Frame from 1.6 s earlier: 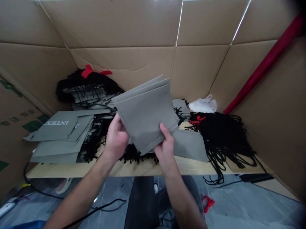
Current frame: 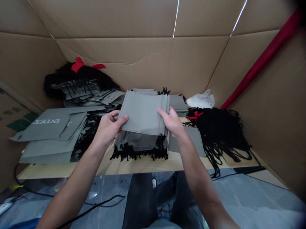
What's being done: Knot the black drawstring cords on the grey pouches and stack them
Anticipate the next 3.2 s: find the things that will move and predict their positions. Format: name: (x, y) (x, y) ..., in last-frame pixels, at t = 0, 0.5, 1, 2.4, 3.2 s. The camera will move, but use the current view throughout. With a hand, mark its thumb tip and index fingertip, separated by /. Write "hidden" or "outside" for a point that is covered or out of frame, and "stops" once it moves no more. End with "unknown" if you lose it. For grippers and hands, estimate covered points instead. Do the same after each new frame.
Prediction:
bunch of grey drawstring pouches: (144, 114) (144, 124) (143, 130) (144, 132) (144, 132)
left hand: (132, 115)/(128, 115) (137, 126)/(131, 118) (134, 133)/(129, 122) (140, 132)/(137, 123) (147, 115)/(145, 107)
right hand: (156, 108)/(159, 107) (154, 113)/(156, 109) (152, 120)/(155, 119) (152, 130)/(151, 120) (173, 130)/(174, 127)

